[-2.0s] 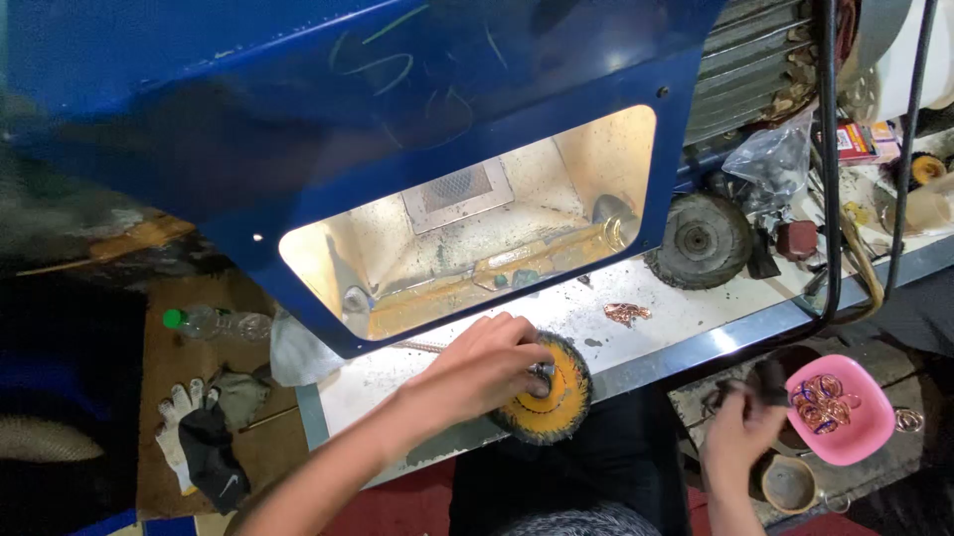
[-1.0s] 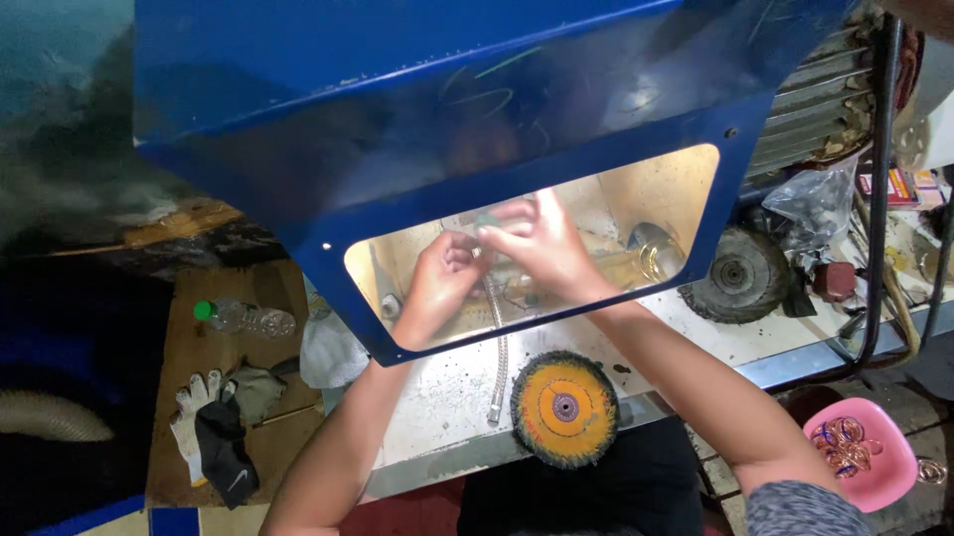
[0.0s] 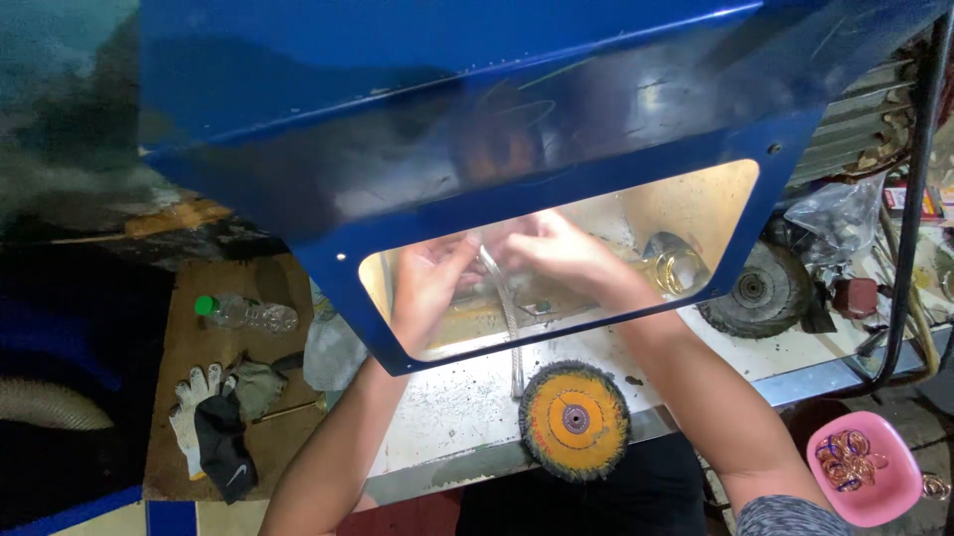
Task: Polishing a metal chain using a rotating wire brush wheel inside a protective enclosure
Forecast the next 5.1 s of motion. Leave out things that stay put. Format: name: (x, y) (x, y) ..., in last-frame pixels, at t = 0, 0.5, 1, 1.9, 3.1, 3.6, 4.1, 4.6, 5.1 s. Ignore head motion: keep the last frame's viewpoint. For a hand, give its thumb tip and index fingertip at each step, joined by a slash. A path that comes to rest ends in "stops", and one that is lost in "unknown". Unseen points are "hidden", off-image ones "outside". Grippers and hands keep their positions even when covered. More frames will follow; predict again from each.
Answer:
silver metal chain bracelet: (508, 313) (527, 292) (527, 283) (525, 283) (532, 281) (481, 250) (540, 284) (525, 284) (493, 245)
left hand: (478, 234)/(476, 233) (474, 230)/(465, 216) (468, 223)/(459, 208) (476, 228)/(468, 208) (489, 229)/(482, 202) (464, 241)/(452, 214) (470, 234)/(461, 207) (461, 235)/(458, 213) (458, 229)/(458, 204)
right hand: (508, 246)/(487, 237) (494, 240)/(503, 253) (513, 225)/(507, 237) (508, 218)/(506, 221) (496, 205)/(516, 210) (487, 244)/(474, 227) (509, 217)/(523, 258) (499, 213)/(503, 242) (489, 240)/(496, 274)

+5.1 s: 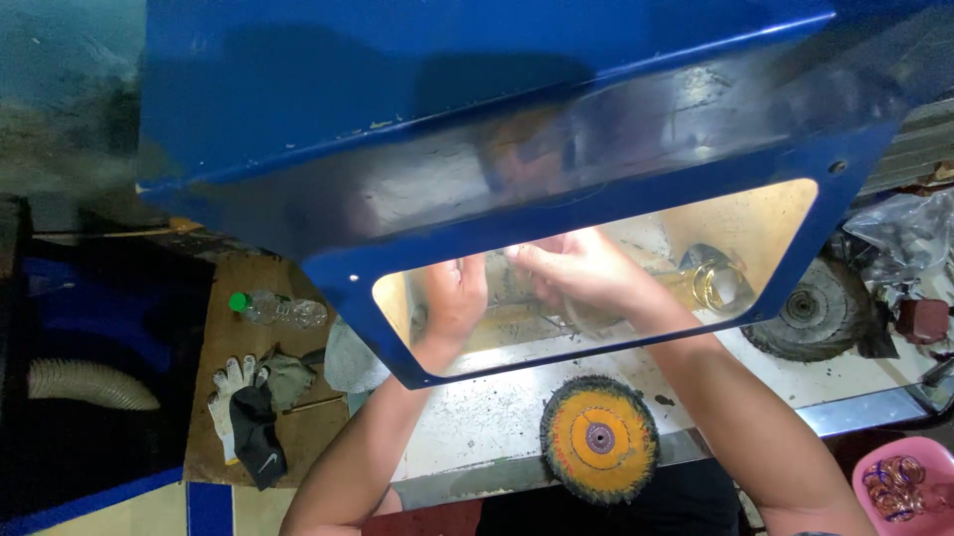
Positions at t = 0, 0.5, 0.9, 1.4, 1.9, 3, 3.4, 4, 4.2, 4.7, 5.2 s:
silver metal chain bracelet: (516, 255) (554, 278) (544, 253) (552, 298) (554, 297) (563, 301) (563, 301) (565, 307) (543, 264) (548, 373) (551, 372)
dark finger guard pad: hidden hidden hidden hidden hidden hidden hidden hidden (536, 243) (556, 336) (560, 336)
left hand: (480, 238)/(481, 212) (488, 238)/(490, 219) (501, 240)/(500, 224) (502, 238)/(493, 223) (494, 227)/(487, 213) (489, 237)/(486, 223) (494, 234)/(490, 214) (500, 224)/(494, 203) (475, 226)/(497, 237) (532, 392)/(538, 380) (538, 391)/(542, 383)
right hand: (511, 252)/(518, 285) (523, 239)/(518, 272) (523, 240)/(549, 262) (526, 239)/(556, 244) (518, 226)/(538, 228) (512, 224)/(529, 239) (515, 228)/(533, 238) (511, 224)/(537, 236) (539, 266)/(568, 275) (554, 367)/(578, 367) (561, 369)/(586, 367)

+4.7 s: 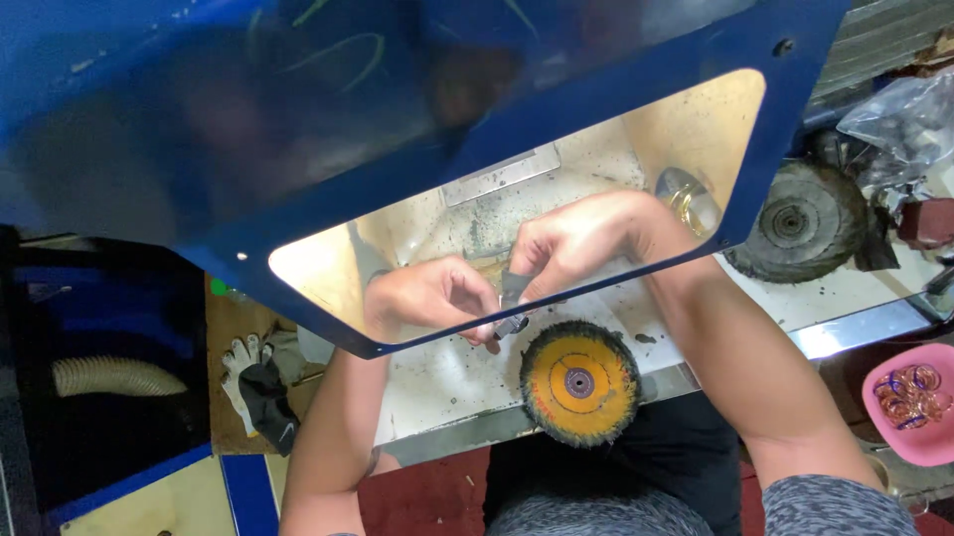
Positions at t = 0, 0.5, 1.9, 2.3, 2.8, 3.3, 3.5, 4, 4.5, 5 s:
silver metal chain bracelet: (510, 325) (512, 323) (610, 219) (608, 217) (513, 213) (495, 227) stops
green polishing compound block: hidden hidden (453, 185) (447, 185) (496, 272) stops
left hand: (495, 345)/(502, 332) (501, 344)/(507, 335) (468, 178)/(452, 163) (463, 180)/(443, 159) (464, 206)/(474, 206) (438, 178)/(433, 163) (440, 187)/(432, 171) (430, 187)/(427, 176) (417, 209)/(415, 198) (429, 181)/(430, 165)
right hand: (512, 318)/(539, 316) (520, 319)/(547, 315) (555, 108)/(559, 129) (543, 121)/(548, 143) (475, 186)/(482, 204) (459, 177)/(459, 187) (454, 181)/(454, 204) (465, 176)/(459, 188) (469, 170)/(463, 175) (456, 161)/(453, 184)

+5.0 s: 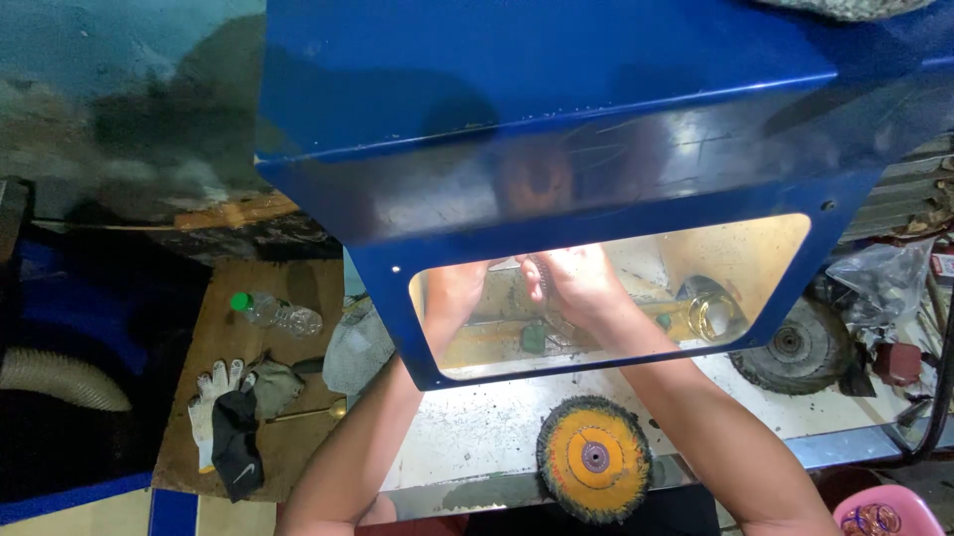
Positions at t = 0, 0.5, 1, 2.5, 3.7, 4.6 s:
silver metal chain bracelet: (543, 298) (540, 299) (562, 363) (535, 282) hidden hidden
dark finger guard pad: hidden hidden (569, 336) (560, 267) hidden hidden
left hand: (482, 247)/(484, 233) (494, 235)/(499, 221) (543, 361)/(539, 375) (508, 282)/(514, 270) (501, 267)/(505, 269) (522, 265)/(525, 269)
right hand: (523, 235)/(517, 253) (517, 247)/(510, 267) (573, 361)/(591, 370) (541, 285)/(540, 282) (534, 250)/(532, 277) (539, 245)/(554, 276)

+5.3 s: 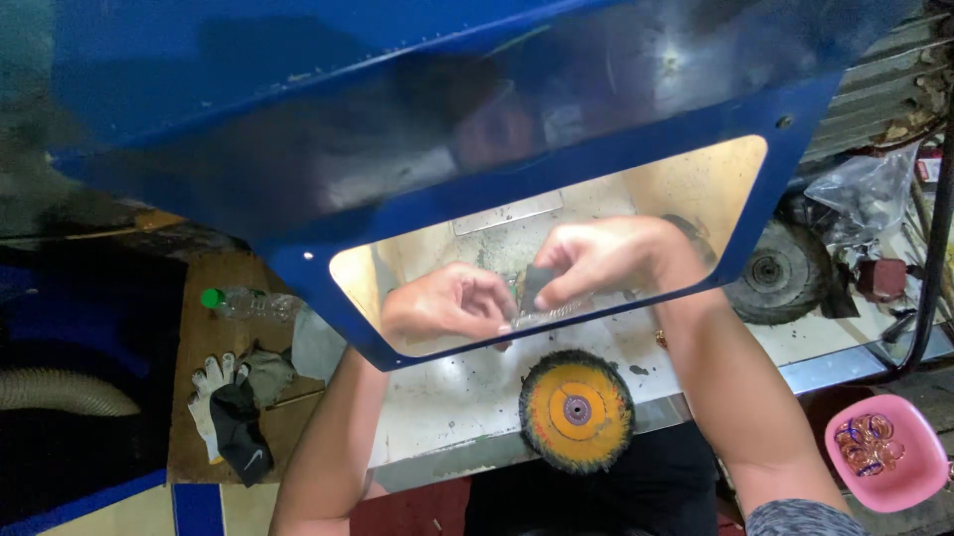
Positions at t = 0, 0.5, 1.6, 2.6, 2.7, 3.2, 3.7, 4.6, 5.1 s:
silver metal chain bracelet: (549, 314) (542, 342) (580, 237) (566, 246) (542, 240) (500, 254) stops
dark finger guard pad: (538, 283) (531, 307) hidden hidden (545, 191) (497, 212) hidden hidden hidden
green polishing compound block: (510, 284) (510, 284) (471, 216) (511, 306) (518, 328) stops
left hand: (511, 336)/(518, 317) (499, 368)/(507, 353) (494, 204)/(474, 187) (522, 320)/(515, 280) (508, 255)/(501, 239) (478, 211)/(465, 186) (463, 213)/(455, 194) (455, 210)/(456, 204) (453, 203)/(453, 191)
right hand: (540, 302)/(550, 311) (542, 349)/(534, 346) (541, 155)/(546, 173) (525, 189)/(523, 197) (508, 204)/(509, 212) (469, 231)/(465, 232) (475, 201)/(473, 204) (474, 211)/(472, 233) (470, 214)/(468, 238)

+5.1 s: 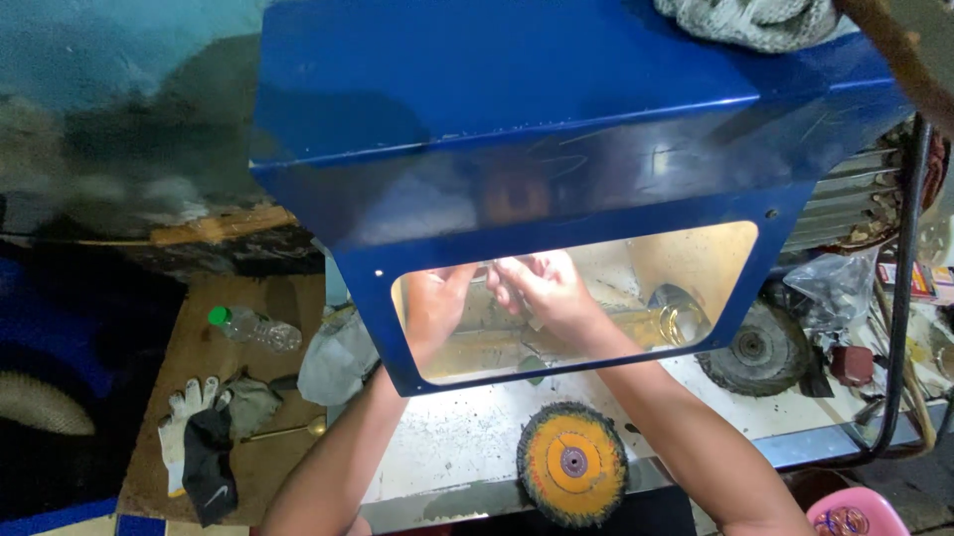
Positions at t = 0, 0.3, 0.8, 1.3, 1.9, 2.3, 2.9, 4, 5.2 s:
silver metal chain bracelet: (522, 301) (520, 302) (516, 295) (511, 293) stops

